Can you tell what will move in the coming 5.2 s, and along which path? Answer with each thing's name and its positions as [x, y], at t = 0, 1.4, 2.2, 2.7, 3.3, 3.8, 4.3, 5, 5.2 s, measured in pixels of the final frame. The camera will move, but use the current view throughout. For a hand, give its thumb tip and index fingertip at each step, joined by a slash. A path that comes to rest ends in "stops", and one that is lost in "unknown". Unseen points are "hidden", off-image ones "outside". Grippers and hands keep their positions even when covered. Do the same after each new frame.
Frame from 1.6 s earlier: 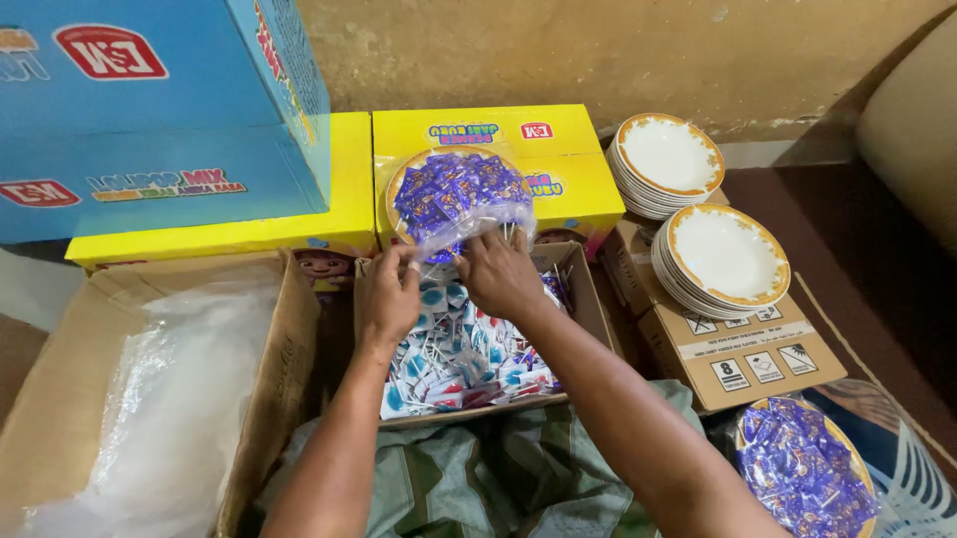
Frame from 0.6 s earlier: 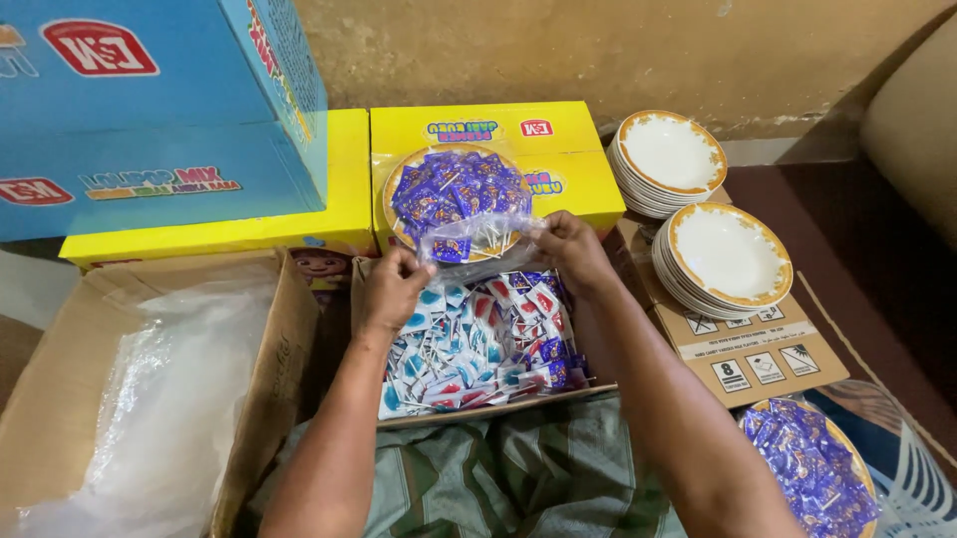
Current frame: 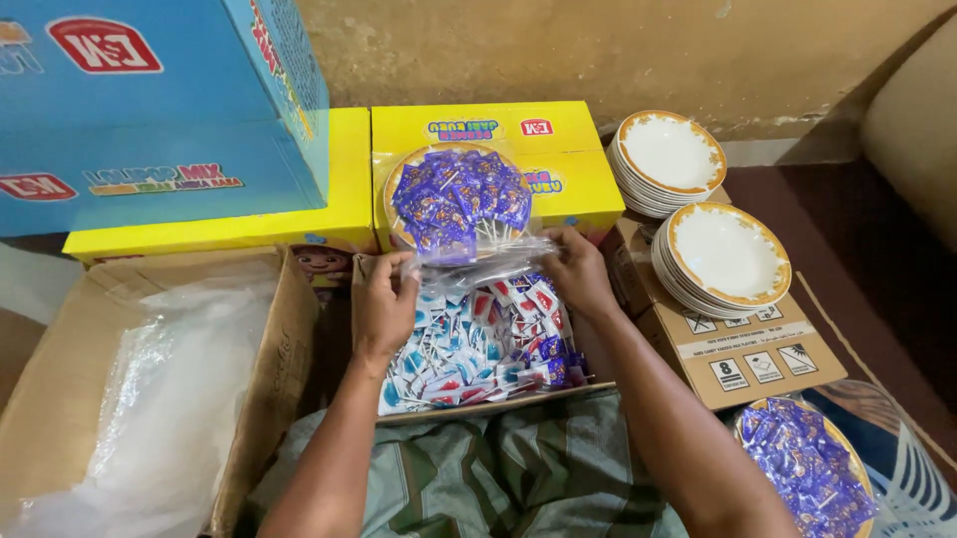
gold-rimmed bowl of purple lollipops: [458, 197] [458, 171] stops
clear plastic bag: [464, 221] [461, 199] [467, 208] [466, 204] [463, 199] [464, 195] [466, 202] [467, 206] [468, 211]
left hand: [416, 275]/[411, 257] [428, 269]/[420, 257] [438, 270]/[424, 258] [424, 263]/[406, 256] [396, 243]/[402, 236] [388, 249]/[380, 248] [408, 251]/[392, 267] [387, 267]/[383, 261] [388, 286]/[383, 279]
right hand: [534, 262]/[534, 241] [518, 248]/[525, 237] [545, 225]/[546, 236] [539, 235]/[553, 239] [555, 235]/[542, 217] [570, 222]/[575, 213] [566, 236]/[573, 245] [546, 261]/[541, 230] [546, 267]/[542, 243]

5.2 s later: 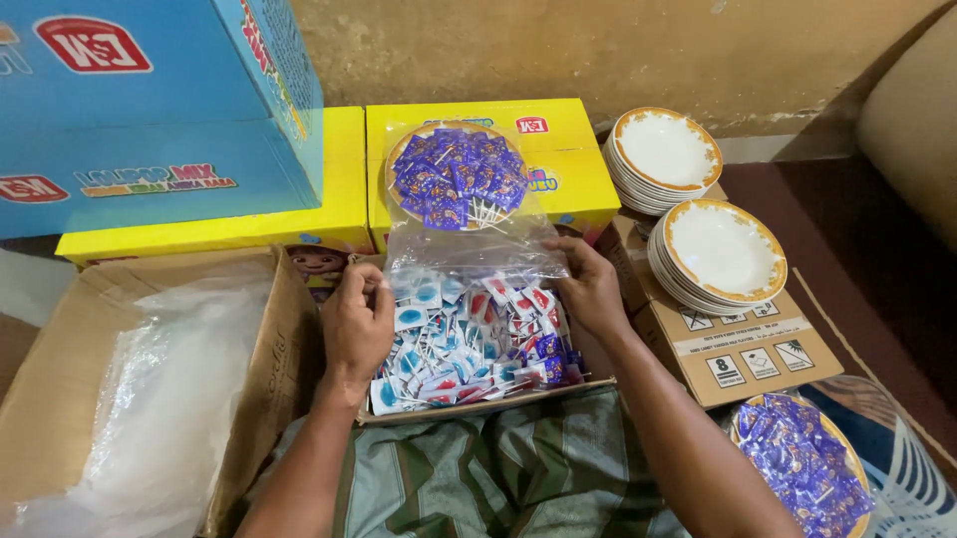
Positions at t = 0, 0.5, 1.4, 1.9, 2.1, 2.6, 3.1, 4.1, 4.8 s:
gold-rimmed bowl of purple lollipops: [455, 176] [455, 176] [454, 180] [452, 177] [453, 178] [453, 176] [463, 193] [474, 306] [477, 330]
clear plastic bag: [464, 209] [464, 220] [458, 227] [457, 221] [458, 220] [456, 206] [463, 206] [467, 305] [473, 324]
left hand: [383, 284]/[378, 278] [378, 315]/[393, 311] [403, 249]/[404, 260] [394, 224]/[392, 236] [405, 226]/[405, 226] [396, 208]/[397, 213] [402, 229]/[398, 230] [386, 289]/[412, 294] [389, 303]/[374, 293]
right hand: [542, 265]/[538, 240] [554, 292]/[549, 280] [514, 231]/[523, 235] [512, 218]/[518, 232] [515, 221]/[521, 232] [507, 206]/[504, 211] [515, 227]/[518, 218] [545, 292]/[517, 300] [565, 292]/[581, 238]

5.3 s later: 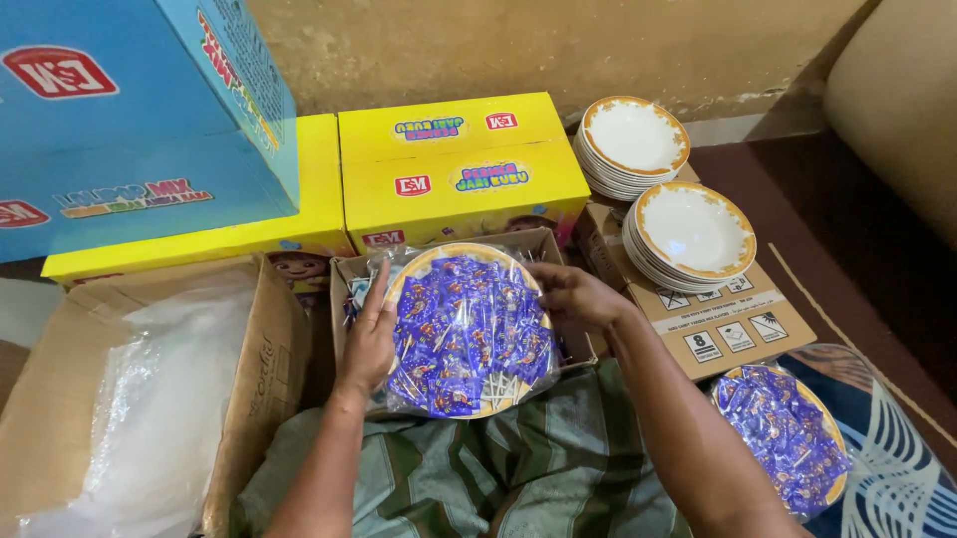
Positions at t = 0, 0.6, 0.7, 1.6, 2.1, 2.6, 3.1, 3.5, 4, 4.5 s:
gold-rimmed bowl of purple lollipops: [467, 330] [503, 328] [527, 326] [785, 429] [787, 423] [801, 417] stops
clear plastic bag: [464, 332] [502, 332] [527, 330] [784, 431] [786, 427] [801, 418] stops
empty white gold-rimmed bowl: [694, 230] [694, 230] [694, 230] [694, 230] [694, 230] [694, 230] [694, 230] [695, 224] [700, 224] [596, 171]
left hand: [389, 305]/[386, 260] [425, 291]/[440, 294] [443, 285]/[458, 291] [716, 376]/[717, 376] [721, 381]/[715, 378] [738, 364]/[719, 371] [630, 242]/[621, 238] [641, 242]/[628, 228] [645, 244]/[635, 238] [539, 209]/[531, 201]
right hand: [534, 299]/[509, 264] [572, 300]/[561, 289] [598, 300]/[587, 289] [850, 434]/[841, 426] [845, 414]/[837, 405] [890, 416]/[885, 413] [758, 250]/[775, 252] [737, 262]/[758, 247] [729, 266]/[741, 272] [638, 223]/[648, 219]

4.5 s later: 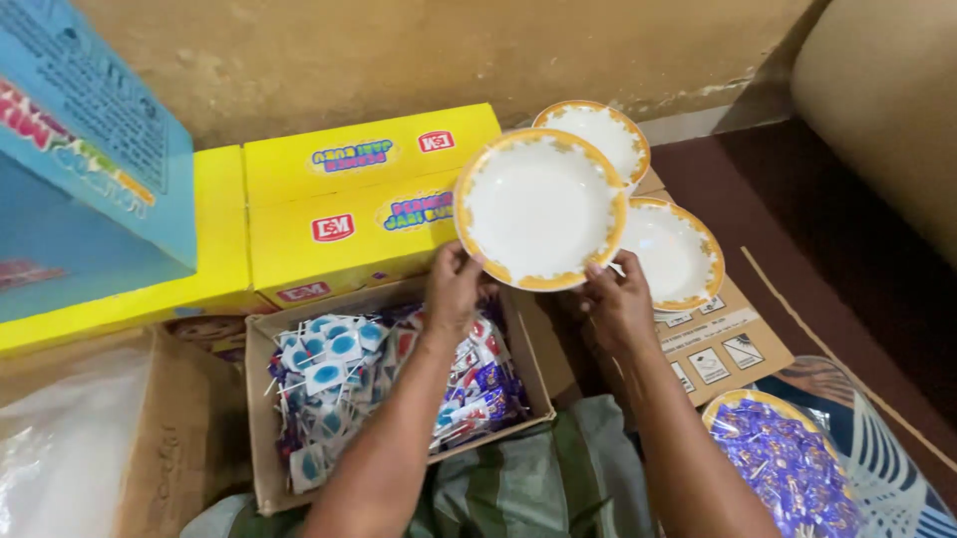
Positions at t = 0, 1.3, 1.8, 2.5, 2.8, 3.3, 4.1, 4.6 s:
empty white gold-rimmed bowl: [540, 209] [366, 201] stops
clear plastic bag: hidden outside outside outside outside outside outside [255, 315]
left hand: [480, 252]/[472, 242] [82, 452]/[83, 437] outside outside outside outside outside [34, 241]/[33, 249]
right hand: [591, 265]/[603, 258] [237, 393]/[240, 387] outside outside outside outside [187, 454]/[171, 402] [379, 395]/[373, 388]

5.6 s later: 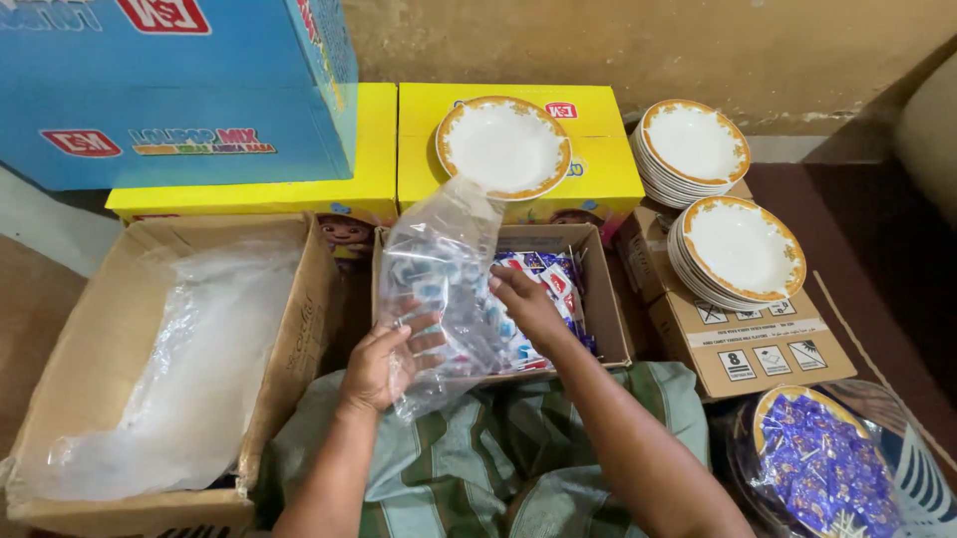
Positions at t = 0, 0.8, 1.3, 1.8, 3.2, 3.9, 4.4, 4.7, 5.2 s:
empty white gold-rimmed bowl: [504, 148] [504, 148] [530, 163] [634, 275] [482, 335] [487, 328] [494, 303] [501, 267] [526, 99]
clear plastic bag: [441, 296] [440, 257] [440, 259] [444, 255] [447, 258] [481, 292] [495, 278] [512, 245] [526, 73]
left hand: [406, 329]/[412, 298] [416, 341]/[409, 329] [410, 336]/[407, 337] [429, 292]/[422, 297] [427, 315]/[425, 316] [421, 346]/[419, 334] [421, 301]/[428, 304] [413, 202]/[426, 211] [414, 6]/[422, 27]
right hand: [489, 281]/[490, 271] [554, 204]/[544, 215] [573, 194]/[576, 186] [692, 282]/[674, 276] [545, 296]/[538, 288] [553, 331]/[562, 315] [574, 296]/[575, 303] [640, 200]/[645, 202] outside

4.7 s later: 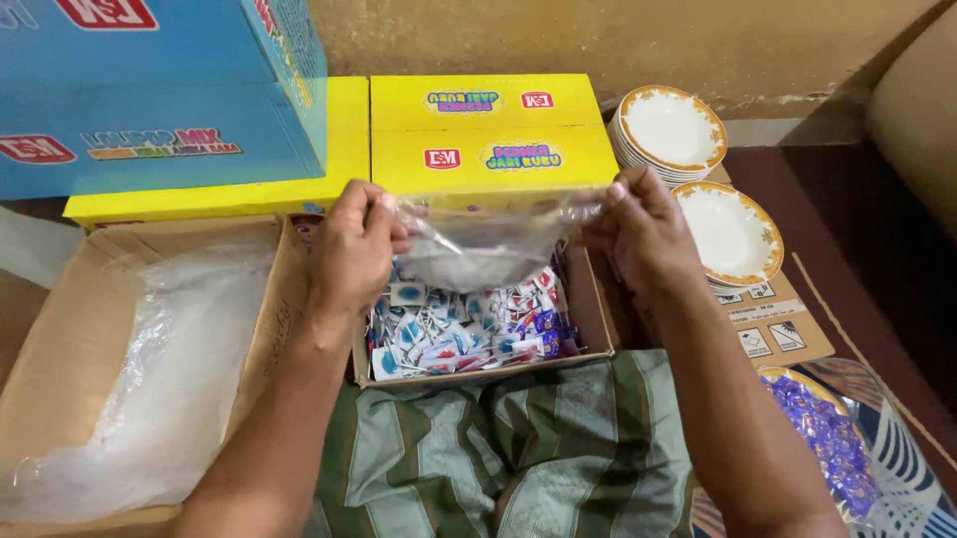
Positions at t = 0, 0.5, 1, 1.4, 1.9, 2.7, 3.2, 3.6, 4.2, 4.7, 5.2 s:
empty white gold-rimmed bowl: [476, 262] [492, 87] [475, 159] [479, 161] [460, 149] [461, 154] [458, 174] [458, 174] [457, 155] [455, 156] [455, 167]
clear plastic bag: [486, 239] [491, 60] [482, 176] [488, 200] [470, 183] [467, 184] [462, 188] [461, 189] [463, 180] stops
left hand: [380, 199]/[395, 207] outside/[376, 15] [416, 199]/[421, 207] [429, 262]/[428, 261] [399, 234]/[394, 229] [392, 237]/[402, 232] [447, 241]/[411, 221] [407, 233]/[402, 234] [411, 235]/[406, 235] [390, 229]/[396, 227] [433, 214]/[411, 214]
right hand: [612, 189]/[617, 190] outside [595, 165]/[599, 166] [556, 226]/[561, 206] [548, 221]/[562, 181] [540, 196]/[529, 207] [540, 188]/[553, 177] [532, 227]/[536, 215] [536, 216]/[540, 214] [527, 200]/[526, 199] [549, 185]/[540, 193]

